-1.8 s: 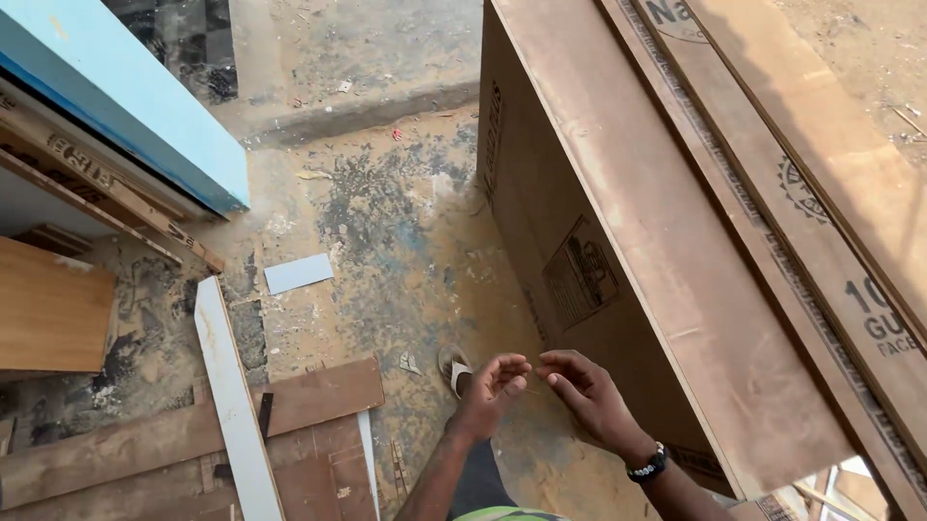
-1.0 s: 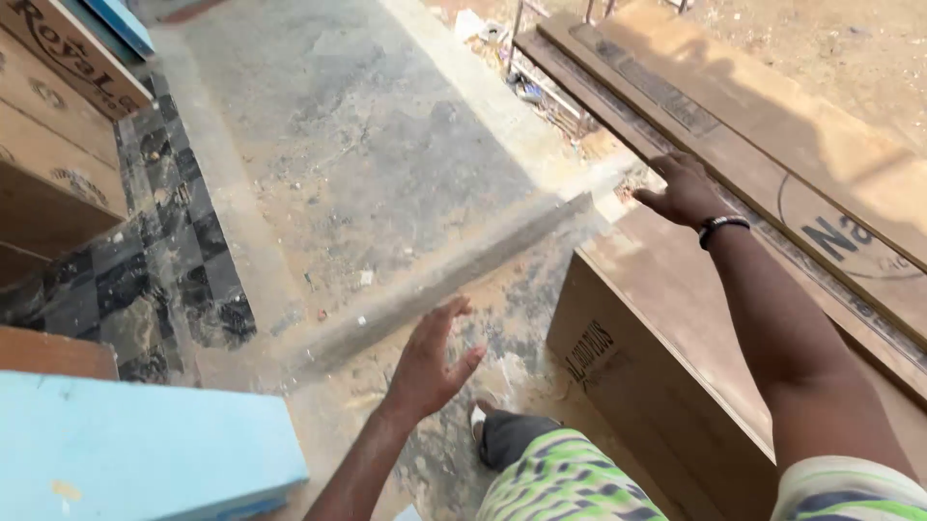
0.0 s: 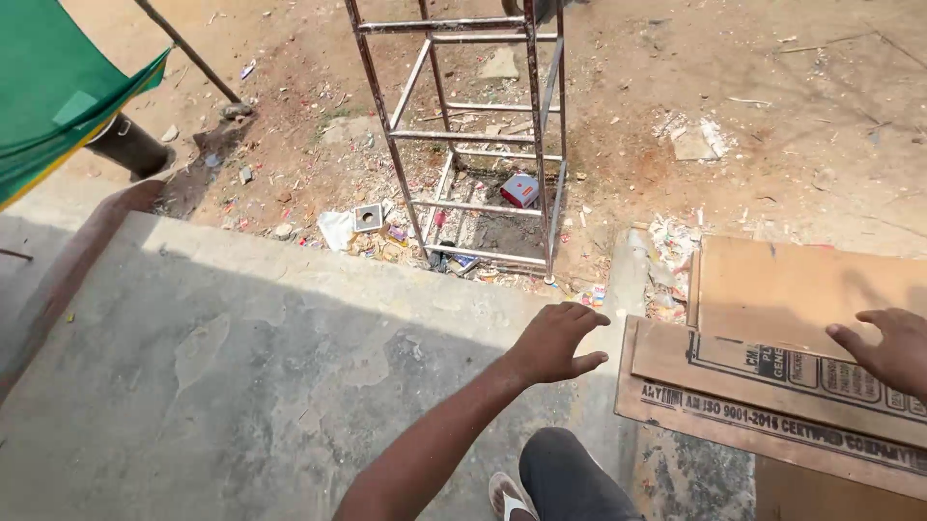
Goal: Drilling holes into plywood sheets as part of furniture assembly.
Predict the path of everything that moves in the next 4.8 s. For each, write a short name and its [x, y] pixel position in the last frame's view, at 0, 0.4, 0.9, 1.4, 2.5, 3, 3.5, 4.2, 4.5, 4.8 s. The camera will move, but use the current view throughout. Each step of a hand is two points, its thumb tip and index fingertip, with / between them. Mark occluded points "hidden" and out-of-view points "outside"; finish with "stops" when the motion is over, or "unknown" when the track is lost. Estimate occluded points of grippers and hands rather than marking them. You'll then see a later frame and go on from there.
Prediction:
plywood strip with one white face: hidden hidden outside outside outside outside outside outside [863, 108] [797, 91]
left hand: [605, 349]/[605, 312] [551, 167]/[563, 149] [659, 96]/[660, 92] outside outside outside outside outside [925, 88]/[906, 102] [835, 76]/[820, 92]
right hand: [828, 330]/[871, 319] [709, 224]/[733, 256] [735, 219]/[748, 228] outside outside outside outside outside [877, 54]/[860, 68] [861, 57]/[797, 68]

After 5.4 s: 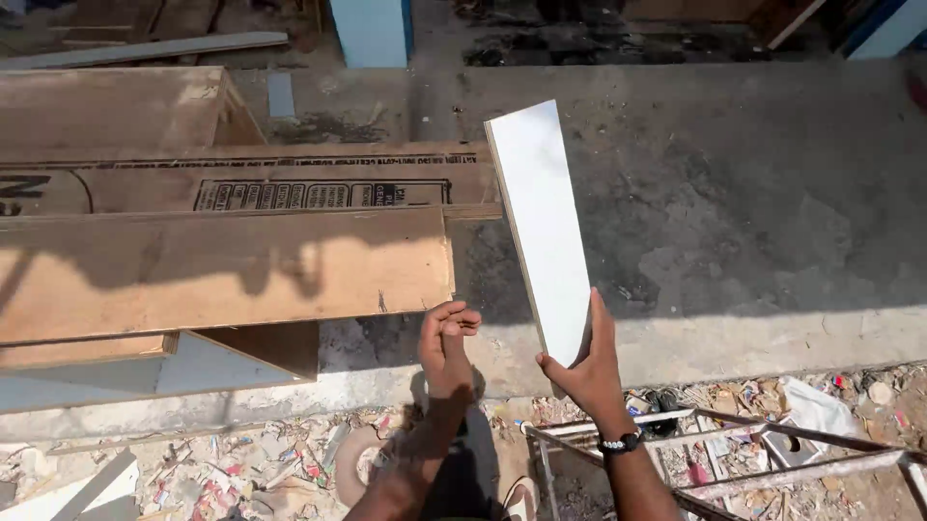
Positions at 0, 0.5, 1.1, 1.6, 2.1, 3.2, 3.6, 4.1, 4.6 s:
plywood strip with one white face: [543, 236] [511, 163] [519, 71] [504, 31] outside outside outside outside outside
left hand: [449, 319]/[459, 304] [376, 214]/[383, 216] [498, 77]/[495, 71] [486, 31]/[489, 34] outside/[377, 1] outside outside outside outside
right hand: [535, 358]/[592, 290] [569, 207]/[534, 191] [577, 149]/[577, 97] [583, 58]/[575, 61] outside outside outside outside outside

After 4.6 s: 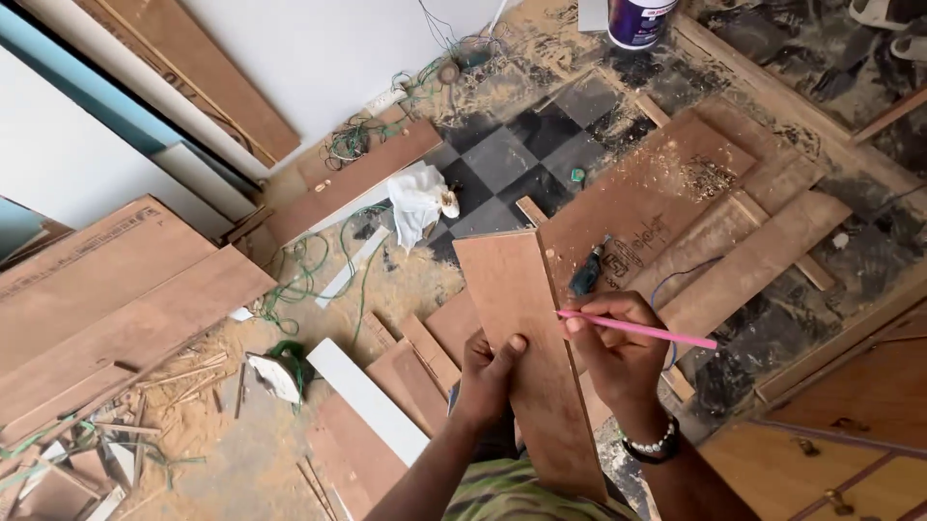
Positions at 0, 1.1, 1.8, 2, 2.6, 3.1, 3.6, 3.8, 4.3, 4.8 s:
plywood strip with one white face: [533, 362] [592, 153] [609, 152] [604, 156] [615, 153] [542, 190] [527, 272] [527, 271] [548, 253] [592, 243]
pink pencil: [636, 330] [697, 98] [722, 86] [711, 135] [723, 136] hidden hidden hidden hidden hidden
dark green electric drill: [587, 274] [587, 274] [587, 274] [587, 274] [587, 274] [587, 274] [587, 274] [587, 274] [589, 281] [697, 225]
left hand: [520, 339]/[533, 333] [593, 132]/[589, 140] [614, 130]/[607, 140] [608, 133]/[600, 145] [620, 128]/[615, 137] [520, 156]/[527, 164] [509, 263]/[513, 275] [509, 267]/[514, 277] [533, 268]/[539, 271] [580, 255]/[593, 262]
right hand: [578, 321]/[589, 311] [647, 95]/[656, 89] [667, 88]/[676, 81] [659, 133]/[667, 125] [669, 133]/[676, 128] [888, 51]/[886, 39] [681, 222]/[690, 217] [623, 229]/[633, 229] [579, 288]/[603, 294] [709, 240]/[713, 238]

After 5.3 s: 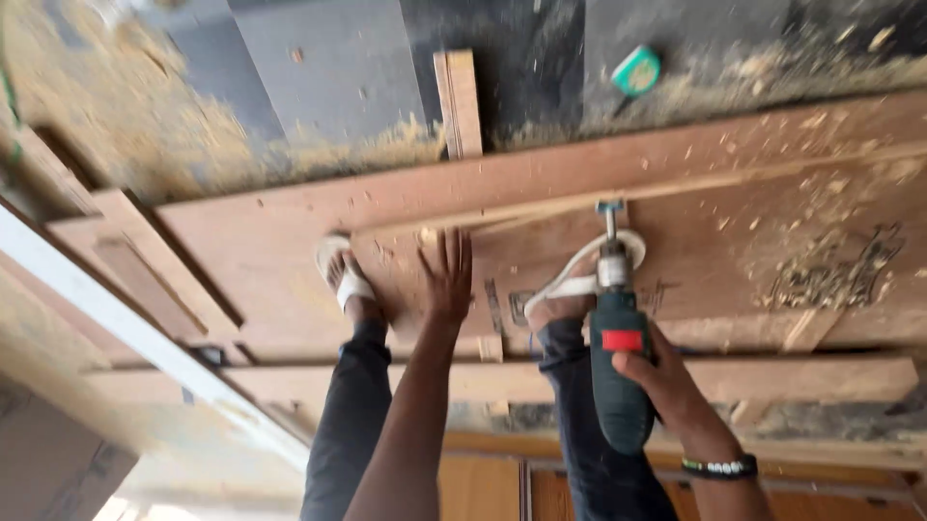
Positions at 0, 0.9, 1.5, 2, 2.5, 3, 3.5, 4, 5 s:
plywood strip with one white face: [514, 249] [518, 249] [518, 249] [518, 249] [534, 237] [532, 228] [530, 228] [544, 231] [537, 228]
dark green electric drill: [620, 350] [574, 382] [509, 370] [499, 327] [499, 337] [491, 328] [484, 341] [507, 318] [471, 324]
left hand: [475, 297]/[465, 236] [529, 296]/[538, 292] [498, 283]/[514, 296] [457, 261]/[431, 227] [464, 233]/[464, 226] [463, 234]/[459, 221] [464, 228]/[460, 223] [464, 234]/[464, 230] [476, 259]/[503, 282]
right hand: [619, 357]/[608, 327] [564, 364]/[564, 351] [524, 451]/[549, 359] [523, 391]/[544, 322] [520, 405]/[545, 335] [516, 399]/[545, 326] [533, 420]/[556, 337] [554, 391]/[567, 305] [502, 397]/[501, 312]

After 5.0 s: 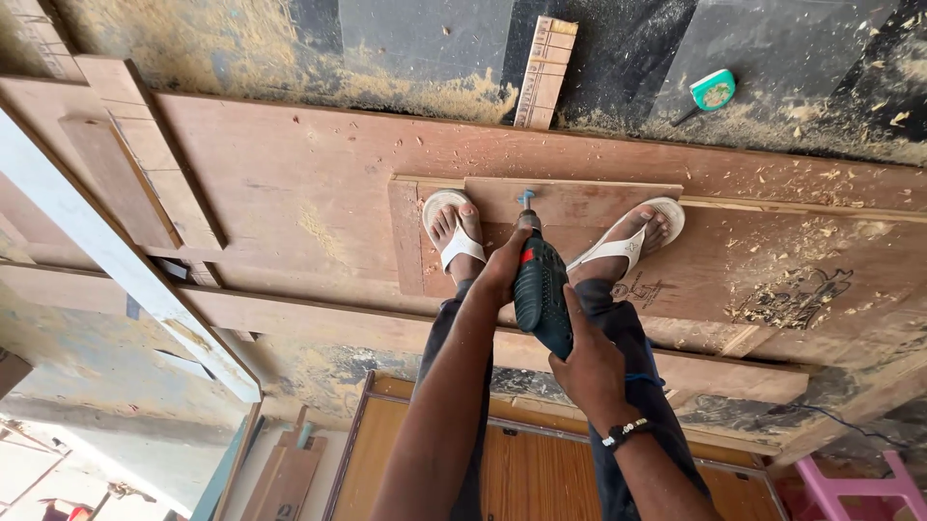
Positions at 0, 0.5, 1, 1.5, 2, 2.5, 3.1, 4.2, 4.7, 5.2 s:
dark green electric drill: [540, 287] [543, 283] [543, 274] [544, 266] [543, 267] [546, 269] [548, 281] stops
left hand: [529, 224]/[545, 250] [529, 222]/[545, 248] [567, 279]/[526, 275] [565, 264]/[530, 266] [564, 264]/[537, 269] [550, 243]/[538, 256] [548, 213]/[545, 236] stops
right hand: [551, 355]/[572, 282] [550, 351]/[573, 277] [556, 347]/[577, 275] [561, 333]/[583, 263] [564, 333]/[580, 264] [566, 335]/[577, 263] [573, 348]/[578, 272] stops

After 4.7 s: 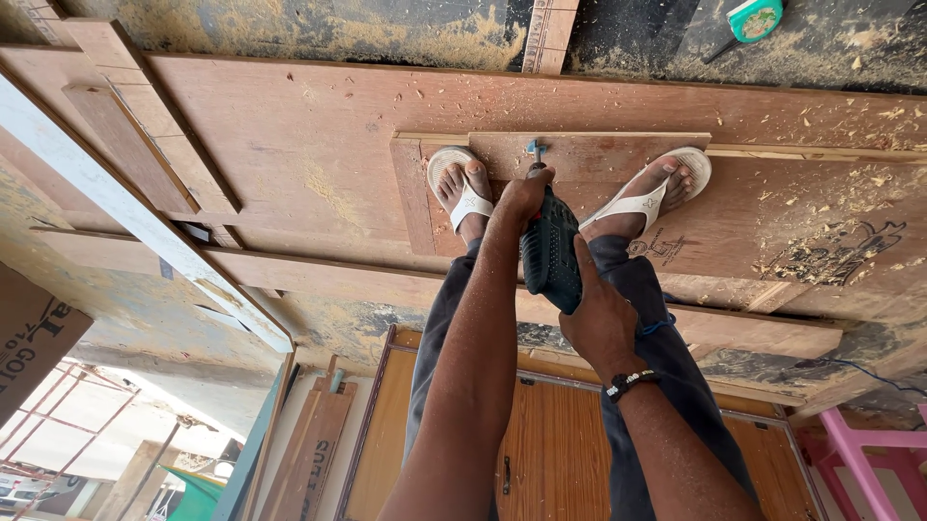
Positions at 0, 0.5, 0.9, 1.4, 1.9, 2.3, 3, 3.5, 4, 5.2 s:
dark green electric drill: [550, 246] [551, 244] [551, 244] [552, 244] [552, 231] [550, 229] [544, 228] [542, 234] [548, 226] [550, 223]
left hand: [551, 168]/[547, 194] [552, 170]/[546, 195] [554, 167]/[549, 193] [556, 170]/[546, 196] [575, 230]/[538, 231] [575, 225]/[536, 225] [507, 268]/[568, 258] [536, 295]/[612, 295] [569, 306]/[583, 294] [532, 314]/[528, 302]
right hand: [570, 311]/[582, 235] [569, 313]/[584, 237] [566, 313]/[586, 235] [570, 310]/[588, 237] [570, 307]/[591, 231] [569, 306]/[589, 226] [548, 301]/[582, 226] [537, 302]/[579, 229] [546, 295]/[582, 226] [557, 296]/[588, 222]

